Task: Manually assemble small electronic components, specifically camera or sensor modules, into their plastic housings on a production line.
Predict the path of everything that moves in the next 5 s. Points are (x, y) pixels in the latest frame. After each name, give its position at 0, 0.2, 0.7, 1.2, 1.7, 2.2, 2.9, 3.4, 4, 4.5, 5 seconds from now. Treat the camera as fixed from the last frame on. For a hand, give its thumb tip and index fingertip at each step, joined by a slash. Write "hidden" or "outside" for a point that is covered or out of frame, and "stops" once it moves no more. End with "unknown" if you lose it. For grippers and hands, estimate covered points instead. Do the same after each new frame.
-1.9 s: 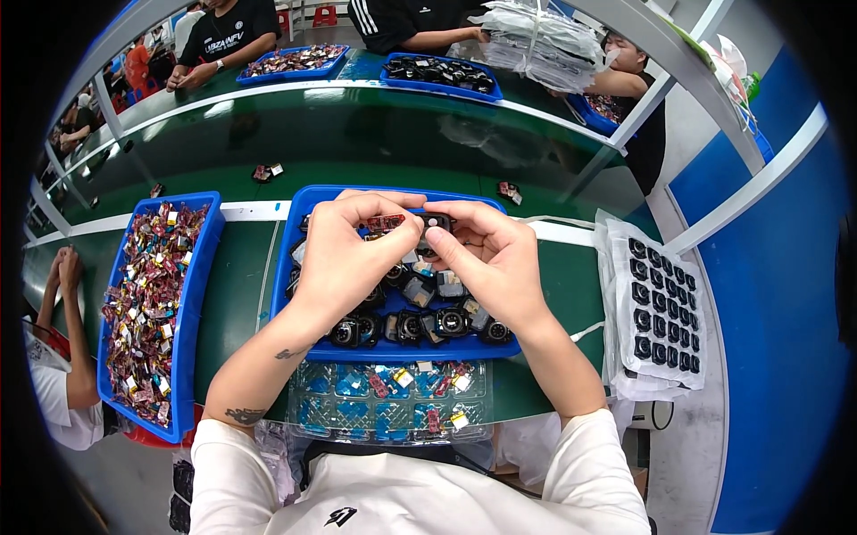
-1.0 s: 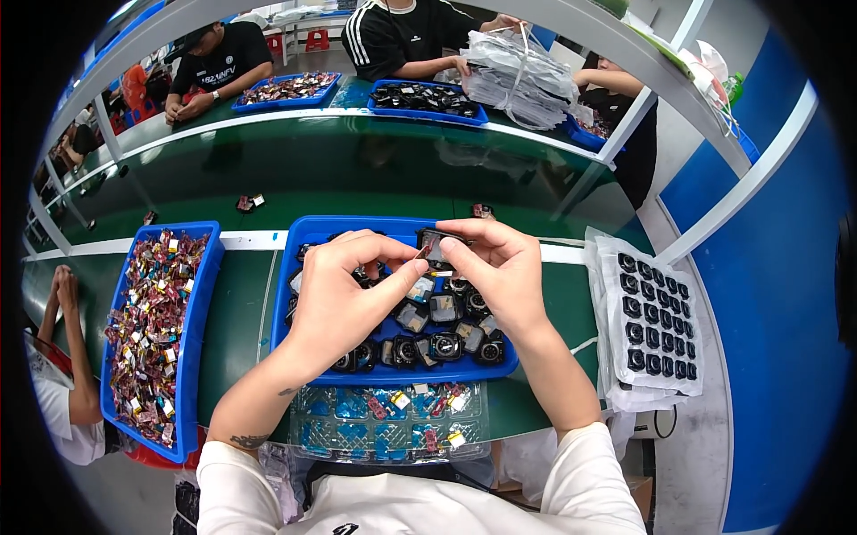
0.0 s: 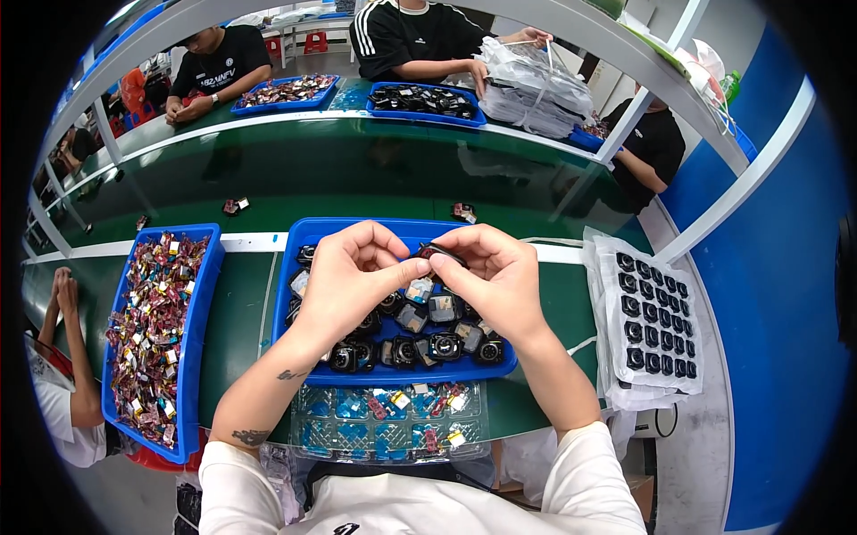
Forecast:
black housing with red circuit board: (434, 254) (497, 203) (541, 227) (505, 228) stops
black housing with red circuit board: (463, 211) (463, 211) (463, 211) (422, 207) (380, 211) (271, 209) stops
red circuit board with battery: (380, 405) (380, 405) (380, 405) (380, 405) (380, 405) (380, 405) (389, 420) (415, 331) (408, 294) (400, 279) (419, 268)
left hand: (420, 265)/(405, 256) (356, 205)/(355, 210) (269, 164)/(279, 210) (231, 163)/(247, 203) (203, 157)/(233, 177) (268, 174)/(294, 195) (355, 227)/(354, 259) (389, 315)/(399, 302) (379, 291)/(392, 275) (398, 281)/(390, 264) (423, 283)/(416, 260)
right hand: (438, 260)/(435, 243) (515, 199)/(511, 189) (547, 221)/(550, 225) (428, 213)/(457, 193) (382, 205)/(403, 182) (392, 432)/(395, 403) (401, 432)/(388, 408) (429, 333)/(420, 307) (427, 293)/(432, 270) (421, 276)/(428, 263) (441, 265)/(429, 246)

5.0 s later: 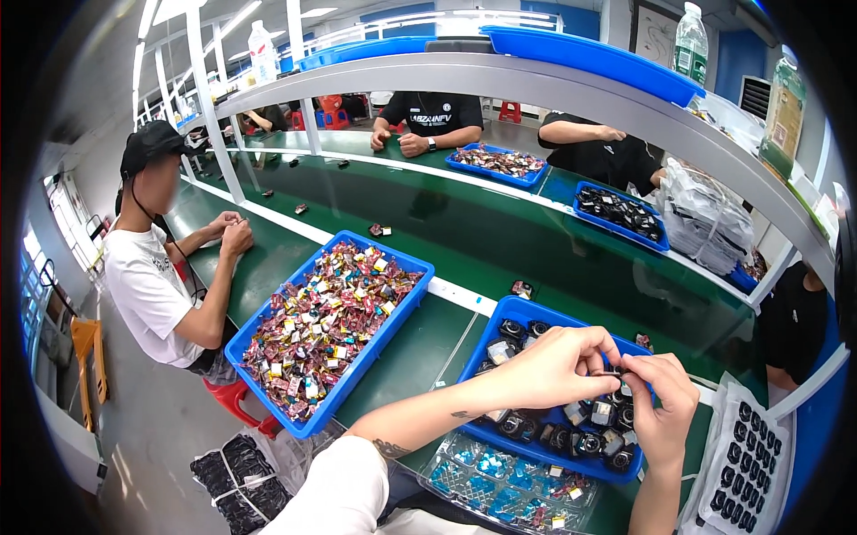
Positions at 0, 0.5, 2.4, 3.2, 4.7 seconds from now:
red circuit board with battery: (616, 373) (626, 364) (602, 351) (596, 358) (596, 357)
black plastic housing: hidden hidden (599, 377) (620, 372) (619, 367)
left hand: (613, 385)/(611, 365) (605, 379)/(603, 376) (597, 358)/(592, 354) (588, 360)/(583, 356) (587, 355)/(579, 354)
right hand: (630, 375)/(630, 359) (623, 376)/(625, 369) (567, 395)/(579, 388) (582, 381)/(592, 345) (600, 368)/(597, 337)

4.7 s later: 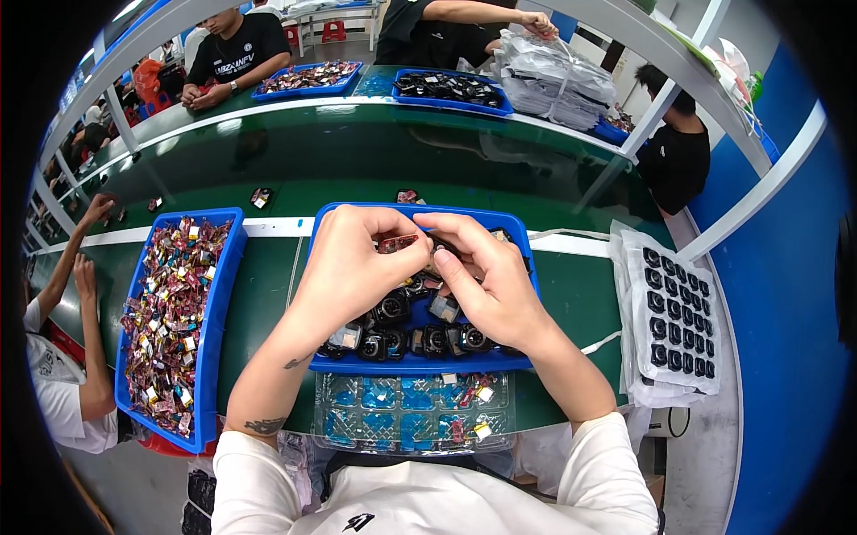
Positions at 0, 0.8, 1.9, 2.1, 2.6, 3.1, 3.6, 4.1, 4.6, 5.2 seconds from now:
red circuit board with battery: (398, 245) (451, 238) (396, 158) (437, 186) (508, 205) (490, 205) stops
black plastic housing: (439, 249) (464, 234) (400, 160) (439, 189) (510, 209) (490, 206) stops
red circuit board with battery: hidden hidden (466, 430) (466, 430) (466, 430) (466, 430) (472, 396) (500, 311) (479, 278) (427, 260)
left hand: (421, 243)/(413, 245) (435, 252)/(429, 249) (388, 154)/(379, 159) (440, 182)/(423, 182) (510, 196)/(494, 190) (464, 415)/(456, 394) (460, 399)/(454, 390) (465, 304)/(464, 302) (455, 282)/(445, 271) (448, 266)/(440, 265)
right hand: (440, 253)/(424, 219) (459, 231)/(448, 209) (537, 193)/(538, 164) (576, 179)/(574, 158) (628, 169)/(618, 156) (578, 187)/(565, 194) (505, 280)/(499, 260) (498, 301)/(503, 298) (486, 269)/(477, 275) (478, 250)/(477, 244)

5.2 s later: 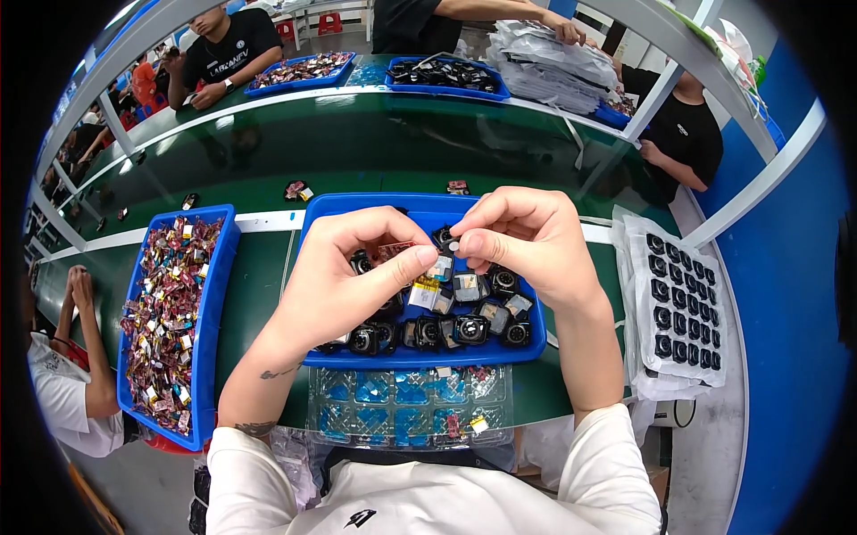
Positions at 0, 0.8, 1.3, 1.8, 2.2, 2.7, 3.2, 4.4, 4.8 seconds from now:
red circuit board with battery: (402, 253) (383, 252) (394, 247) (377, 236) (376, 238) (380, 239) (427, 217) (428, 218) (518, 176)
black plastic housing: hidden (470, 234) (445, 260) (427, 226) (427, 227) (428, 226) (439, 205) (434, 215) (519, 174)
left hand: (431, 258)/(424, 256) (427, 259)/(426, 256) (425, 260)/(422, 259) (402, 220)/(401, 229) (407, 221)/(404, 229) (412, 223)/(412, 226) (418, 227)/(416, 209) (422, 218)/(401, 213) (327, 168)/(332, 206)
right hand: (462, 240)/(462, 233) (474, 231)/(474, 210) (458, 267)/(459, 254) (421, 239)/(417, 205) (420, 238)/(415, 209) (425, 230)/(418, 207) (453, 203)/(449, 181) (442, 222)/(447, 211) (523, 167)/(523, 170)

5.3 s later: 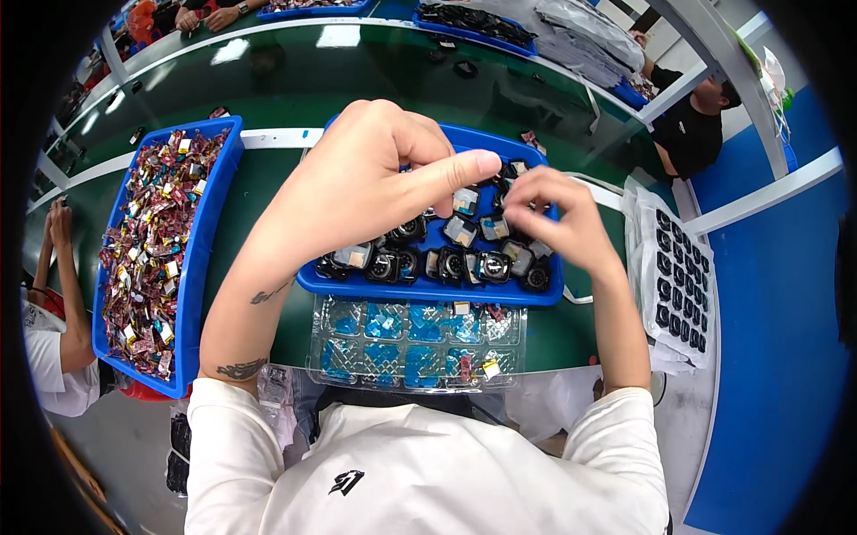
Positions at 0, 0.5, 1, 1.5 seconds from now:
red circuit board with battery: (466, 365) (468, 368) (517, 242) (484, 159)
left hand: (474, 178)/(450, 192) (497, 226)/(494, 210) (510, 252)/(528, 177) (477, 142)/(457, 153)
right hand: (514, 222)/(511, 208) (473, 379)/(478, 365) (533, 234)/(519, 223) (505, 157)/(495, 143)

